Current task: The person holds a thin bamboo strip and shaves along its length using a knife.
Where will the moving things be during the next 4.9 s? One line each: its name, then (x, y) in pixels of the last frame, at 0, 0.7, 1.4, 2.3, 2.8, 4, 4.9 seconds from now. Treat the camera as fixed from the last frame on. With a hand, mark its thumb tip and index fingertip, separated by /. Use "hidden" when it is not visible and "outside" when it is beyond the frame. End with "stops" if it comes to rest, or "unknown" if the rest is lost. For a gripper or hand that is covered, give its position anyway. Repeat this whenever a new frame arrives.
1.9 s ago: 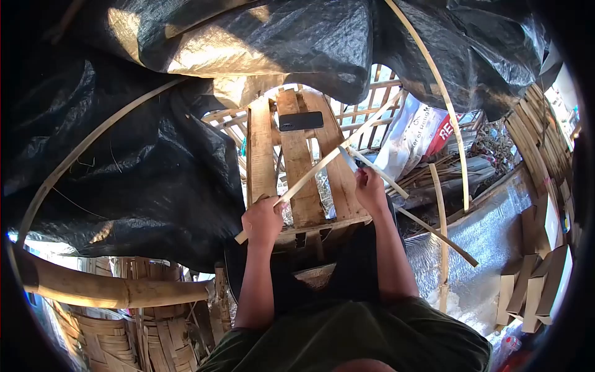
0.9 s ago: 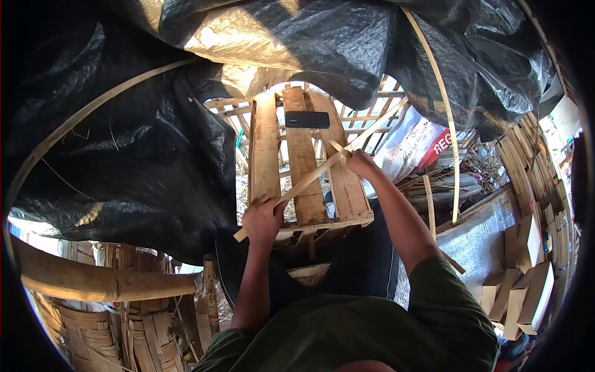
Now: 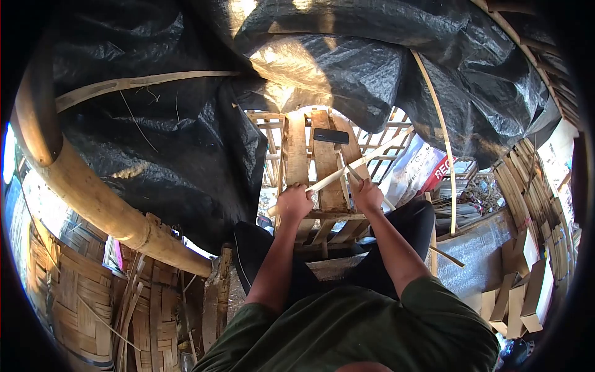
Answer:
long thin bamboo strip: (342, 172) (351, 170) (348, 167) (337, 151) (334, 155) (338, 157) (340, 156)
knife with pink handle: (358, 178) (359, 178) (355, 153) (359, 150) (355, 152) (359, 159) (360, 158)
left hand: (311, 191)/(304, 192) (310, 192)/(305, 190) (313, 184)/(306, 184) (306, 168)/(300, 169) (307, 172)/(298, 173) (316, 174)/(308, 175) (316, 172)/(309, 172)
right hand: (361, 181)/(364, 184) (362, 186)/(363, 194) (365, 162)/(364, 166) (361, 149)/(365, 158) (358, 154)/(360, 165) (358, 160)/(362, 168) (363, 154)/(365, 167)

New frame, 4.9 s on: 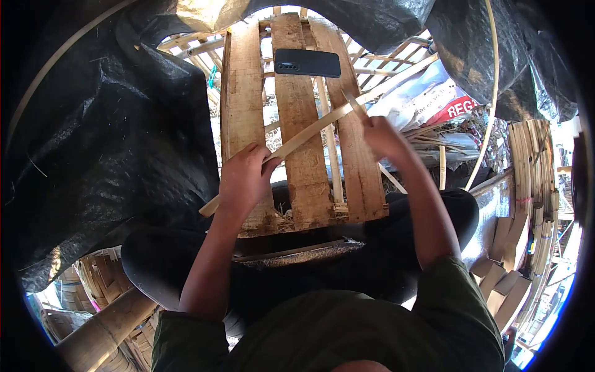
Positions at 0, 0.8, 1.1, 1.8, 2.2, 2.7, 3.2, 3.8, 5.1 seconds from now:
knife with pink handle: (361, 114) (397, 97) (393, 100) (350, 121) (362, 108) (350, 116) (380, 106) (371, 108) (327, 131)
right hand: (368, 109)/(367, 130) (383, 105)/(381, 120) (385, 107)/(384, 118) (346, 124)/(351, 142) (365, 107)/(366, 129) (356, 118)/(357, 132) (371, 108)/(371, 127) (363, 114)/(363, 127) (337, 133)/(340, 154)

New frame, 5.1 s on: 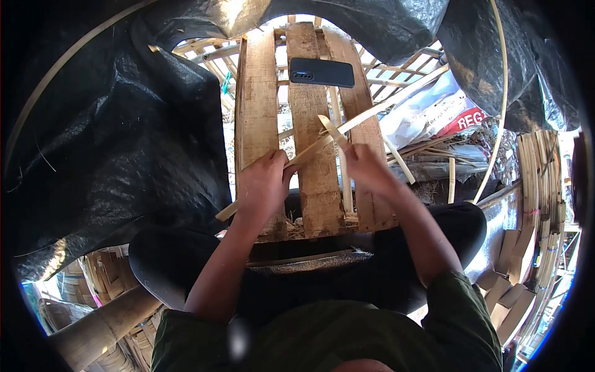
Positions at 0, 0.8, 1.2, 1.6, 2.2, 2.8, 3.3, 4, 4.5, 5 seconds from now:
long thin bamboo strip: (340, 130) (334, 134) (326, 128) (330, 127) (331, 128) (330, 126) (332, 125) (330, 127) (335, 127) (344, 128)
knife with pink handle: (340, 140) (354, 127) (339, 176) (344, 181) (341, 200) (338, 171) (340, 151) (334, 209) (342, 193) (373, 163)
left hand: (296, 166)/(282, 168) (294, 165)/(280, 167) (280, 159)/(268, 162) (282, 159)/(269, 161) (281, 162)/(268, 162) (280, 161)/(267, 159) (281, 158)/(268, 158) (281, 160)/(268, 159) (283, 161)/(271, 161) (290, 167)/(285, 161)
right hand: (349, 143)/(352, 163) (358, 137)/(356, 150) (352, 185)/(354, 180) (349, 187)/(357, 190) (350, 206)/(359, 206) (345, 182)/(351, 179) (342, 160)/(346, 164) (342, 213)/(351, 208) (354, 198)/(362, 194) (381, 171)/(390, 168)

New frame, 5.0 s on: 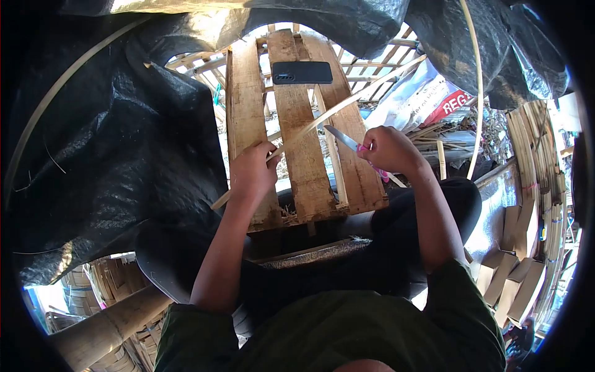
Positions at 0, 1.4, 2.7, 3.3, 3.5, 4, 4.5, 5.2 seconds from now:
long thin bamboo strip: (324, 117) (305, 126) (321, 120) (312, 122) (311, 124) (304, 121) (305, 118) (299, 125)
knife with pink handle: (355, 146) (364, 139) (332, 87) (316, 116) (311, 115) (301, 116) (322, 89) (336, 93)
left hand: (278, 157)/(273, 153) (247, 183)/(242, 184) (260, 182)/(257, 182) (264, 168)/(259, 163) (258, 180)/(252, 178) (252, 179)/(246, 185) (262, 174)/(257, 171) (265, 170)/(260, 167)
right hand: (363, 152)/(372, 149) (385, 144)/(387, 141) (343, 99)/(346, 102) (325, 120)/(323, 107) (324, 118)/(321, 113) (320, 113)/(311, 112) (328, 96)/(331, 93) (337, 96)/(345, 106)

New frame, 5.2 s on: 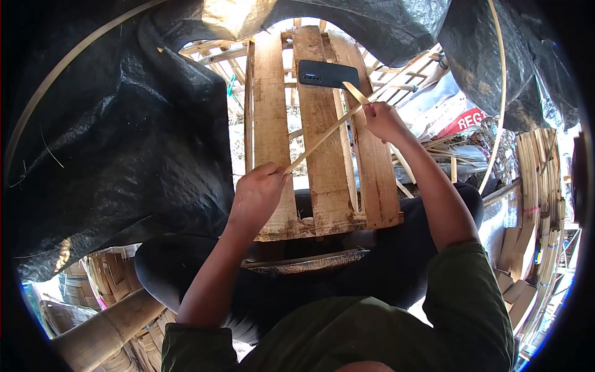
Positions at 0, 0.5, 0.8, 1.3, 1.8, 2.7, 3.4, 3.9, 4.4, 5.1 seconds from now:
knife with pink handle: (363, 101) (358, 108) (344, 122) (333, 65) (327, 64) (328, 42) (369, 102) (350, 115) (368, 102) (369, 104)
black smartphone: (328, 74) (328, 74) (328, 74) (328, 75) (328, 75) (328, 55) stops
left hand: (287, 179)/(282, 175) (287, 178)/(281, 176) (287, 178)/(281, 175) (287, 181)/(282, 182) (285, 180)/(282, 183) (287, 177)/(282, 181) (289, 175)/(292, 173) (296, 169)/(293, 168) (295, 167)/(294, 165) (296, 168)/(296, 163)
right hand: (365, 106)/(371, 116) (360, 114)/(364, 124) (349, 129)/(352, 138) (332, 84)/(344, 68) (342, 86)/(338, 65) (331, 65)/(335, 47) (371, 104)/(379, 115) (354, 117)/(360, 134) (371, 102)/(375, 119) (371, 104)/(375, 117)

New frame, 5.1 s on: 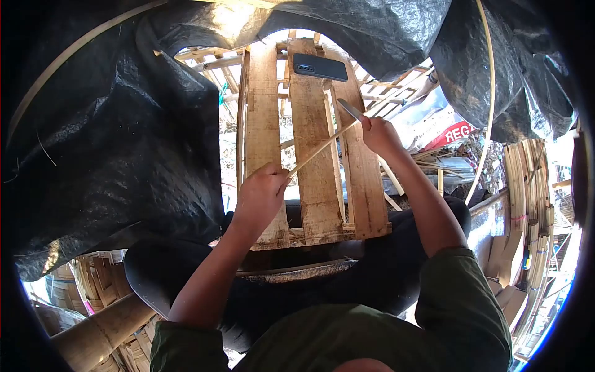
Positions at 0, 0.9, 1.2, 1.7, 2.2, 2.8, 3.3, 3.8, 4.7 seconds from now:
knife with pink handle: (360, 117) (371, 109) (371, 110) (359, 124) (354, 123) (363, 116) (349, 125) (342, 128) (341, 127)
left hand: (288, 179)/(287, 174) (287, 181)/(284, 180) (288, 182)/(284, 181) (288, 184)/(286, 182) (288, 182)/(285, 180) (288, 182)/(285, 181) (288, 184)/(284, 181) (277, 187)/(286, 174) (304, 173)/(306, 163)
right hand: (361, 118)/(365, 131) (371, 107)/(376, 124) (372, 110)/(375, 129) (359, 124)/(364, 141) (356, 125)/(360, 136) (360, 121)/(365, 135) (348, 126)/(355, 147) (344, 129)/(354, 144) (344, 130)/(353, 143)

